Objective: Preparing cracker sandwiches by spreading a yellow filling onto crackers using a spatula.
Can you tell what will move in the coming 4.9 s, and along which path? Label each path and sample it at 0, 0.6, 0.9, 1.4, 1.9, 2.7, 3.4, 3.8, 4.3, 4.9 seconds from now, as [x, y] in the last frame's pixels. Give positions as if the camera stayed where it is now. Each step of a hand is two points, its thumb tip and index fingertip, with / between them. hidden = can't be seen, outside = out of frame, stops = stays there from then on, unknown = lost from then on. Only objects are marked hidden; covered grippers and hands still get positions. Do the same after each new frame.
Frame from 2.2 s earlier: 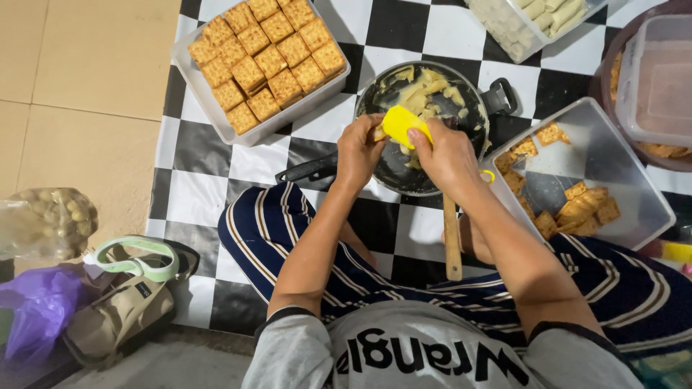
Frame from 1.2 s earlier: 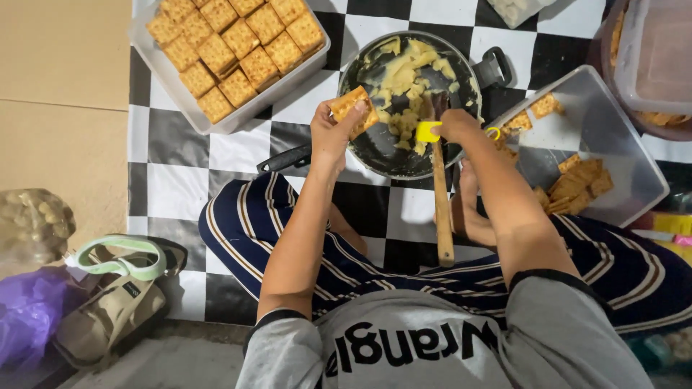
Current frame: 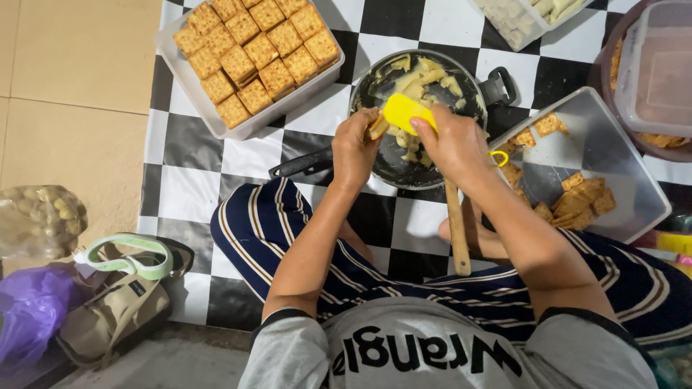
yellow silicone spatula: [417, 117] [459, 148] [461, 108] [419, 123] [443, 127] [418, 126] [445, 120] [471, 133] [417, 125] [437, 118]
left hand: [387, 128]/[378, 117] [401, 138]/[375, 115] [389, 132]/[381, 118] [390, 132]/[381, 119] [393, 130]/[376, 115] [385, 129]/[379, 117] [390, 127]/[376, 109] [392, 142]/[380, 118] [385, 135]/[378, 117] [390, 135]/[383, 115]
right hand: [413, 123]/[433, 124] [457, 147]/[472, 153] [458, 110]/[474, 116] [415, 123]/[433, 132] [447, 128]/[453, 131] [414, 126]/[433, 134] [447, 117]/[457, 125] [469, 134]/[484, 137] [410, 125]/[432, 132] [435, 118]/[449, 125]

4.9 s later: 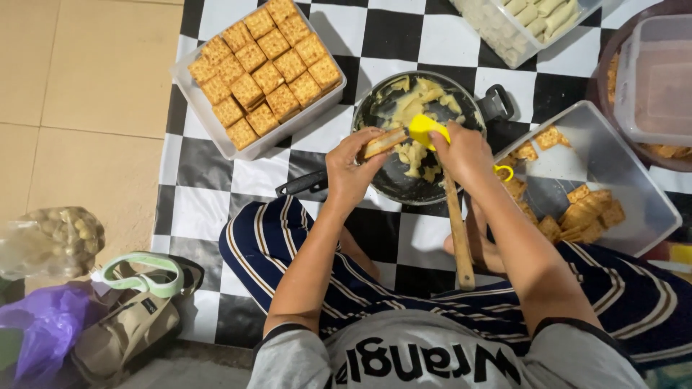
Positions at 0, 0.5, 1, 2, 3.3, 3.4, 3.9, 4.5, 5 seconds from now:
yellow silicone spatula: [435, 135] [444, 138] [410, 140] [442, 125] [607, 133] [634, 136] [619, 209] [602, 207] [665, 119]
filled cracker sandwich: [383, 143] [370, 143] [366, 143] [337, 127] [277, 118] [283, 126] [260, 121] stops
square cracker: hidden hidden hidden hidden hidden hidden hidden [587, 219] [612, 148]
left hand: [387, 152]/[379, 133] [390, 153]/[372, 128] [381, 147]/[370, 130] [319, 124]/[332, 128] [277, 123]/[265, 127] [278, 121]/[257, 125] [325, 139]/[319, 114] [363, 162]/[353, 141] [436, 162]/[432, 141]
right hand: [432, 134]/[447, 141] [443, 139]/[456, 147] [403, 137]/[425, 154] [446, 128]/[448, 143] [621, 159]/[625, 175] [642, 159]/[638, 152] [602, 216]/[631, 218] [591, 215]/[609, 218] [626, 132]/[637, 135]

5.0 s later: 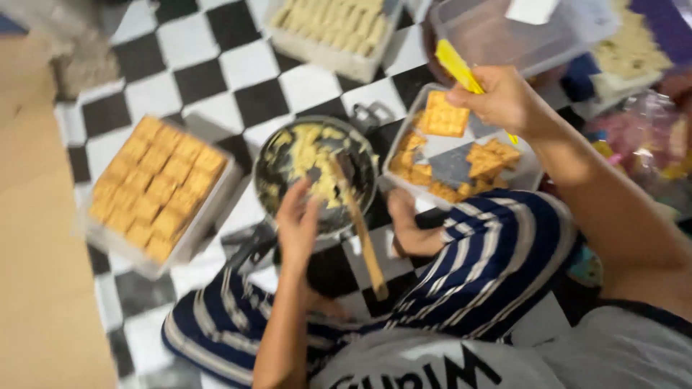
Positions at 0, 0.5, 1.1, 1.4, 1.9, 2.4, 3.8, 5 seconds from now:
yellow silicone spatula: [465, 76] [323, 133] [340, 152] [327, 152] [308, 148] [291, 162] [282, 157] [316, 159]
square cracker: [444, 115] [268, 199] [233, 214] [233, 210] [235, 207] [230, 204] [261, 171] [276, 177]
left hand: [317, 194]/[305, 178] [256, 202]/[255, 200] [229, 213]/[228, 216] [231, 212]/[227, 208] [233, 209]/[233, 208] [226, 206]/[221, 206] [267, 198]/[258, 172] [273, 207]/[267, 178]
right hand: [445, 99]/[456, 96] [329, 145]/[330, 139] [344, 152]/[353, 150] [329, 151]/[340, 158] [301, 152]/[313, 147] [286, 167]/[296, 163] [300, 173]/[295, 170] [324, 173]/[328, 174]

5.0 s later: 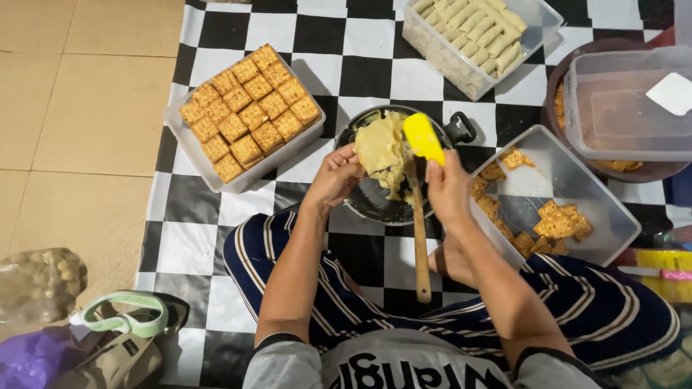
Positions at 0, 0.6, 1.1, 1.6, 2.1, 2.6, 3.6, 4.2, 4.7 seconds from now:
yellow silicone spatula: [427, 145] [416, 150] [432, 148] [390, 192] stops
square cracker: [376, 147] [383, 162] [371, 147] [353, 136] [363, 137] [368, 143] [373, 154] [380, 156] [379, 155]
square cracker: hidden hidden hidden hidden hidden [521, 152] [375, 161] stops
left hand: [361, 173]/[367, 145] [365, 181]/[376, 152] [356, 170]/[363, 143] [345, 166]/[347, 135] [350, 165]/[355, 133] [356, 171]/[359, 139] [381, 175]/[370, 148] [383, 173]/[371, 152] [383, 171]/[373, 155]
right hand: [431, 159]/[433, 162] [425, 159]/[438, 162] [435, 164]/[443, 158] [435, 167]/[437, 161] [487, 204]/[488, 197] [531, 159]/[533, 159] [389, 164]/[401, 141] [378, 181]/[388, 156] [381, 180]/[392, 162]

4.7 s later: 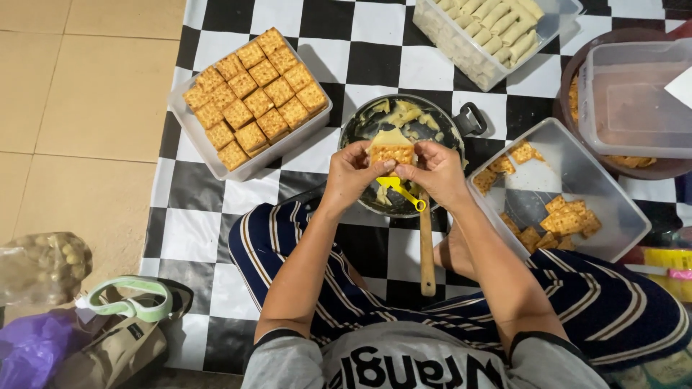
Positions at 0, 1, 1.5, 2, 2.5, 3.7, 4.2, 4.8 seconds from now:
yellow silicone spatula: [399, 188] [399, 188] [387, 175] [413, 146] [420, 157] [404, 151] [413, 146] [408, 149]
square cracker: [390, 148] [366, 143] [354, 141] [357, 145] [357, 145] [367, 155] stops
square cracker: [390, 156] [367, 151] [358, 146] [361, 150] [361, 151] [370, 159] [375, 155] [372, 160]
left hand: [395, 164]/[384, 148] [378, 151]/[365, 144] [364, 141]/[354, 144] [370, 155]/[354, 143] [370, 156]/[351, 143] [378, 160]/[369, 144] [378, 161]/[369, 145] [374, 169]/[365, 144]
right hand: [392, 173]/[403, 155] [394, 150]/[395, 136] [399, 190]/[401, 181] [423, 162]/[421, 159] [424, 178]/[439, 151] [404, 156]/[423, 160] [415, 152]/[431, 154] [408, 155]/[422, 160]

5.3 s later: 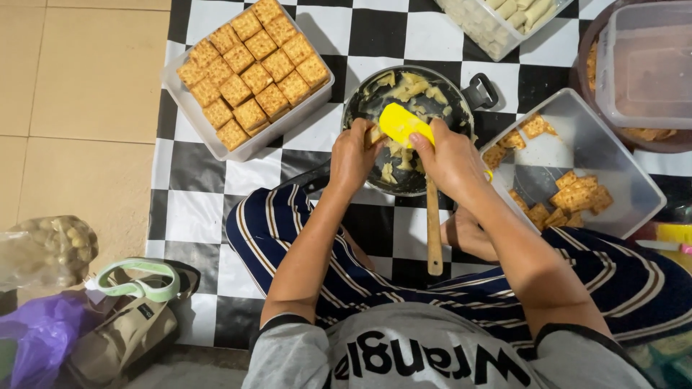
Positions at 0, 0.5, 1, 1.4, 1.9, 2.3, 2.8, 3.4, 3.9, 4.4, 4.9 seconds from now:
yellow silicone spatula: [413, 130] [412, 134] [423, 127] [428, 126] [423, 127] [404, 130] [428, 127] [410, 129] stops
square cracker: [374, 133] [373, 135] [374, 130] [370, 133] [371, 126] [370, 133] [360, 124] [370, 134] stops
square cracker: [376, 137] [375, 140] [376, 134] [372, 137] [373, 131] [372, 136] [362, 128] [372, 138] stops
left hand: [384, 144]/[371, 129] [382, 144]/[374, 129] [383, 142]/[370, 127] [377, 141]/[363, 128] [377, 140]/[367, 130] [377, 140]/[369, 129] [375, 134]/[356, 123] [387, 148]/[374, 129] [385, 147]/[378, 129] stops
right hand: [414, 135]/[431, 141] [414, 140]/[429, 142] [425, 133]/[439, 138] [427, 130]/[437, 143] [424, 136]/[435, 136] [407, 133]/[418, 142] [428, 132]/[442, 135] [411, 135]/[428, 148] stops

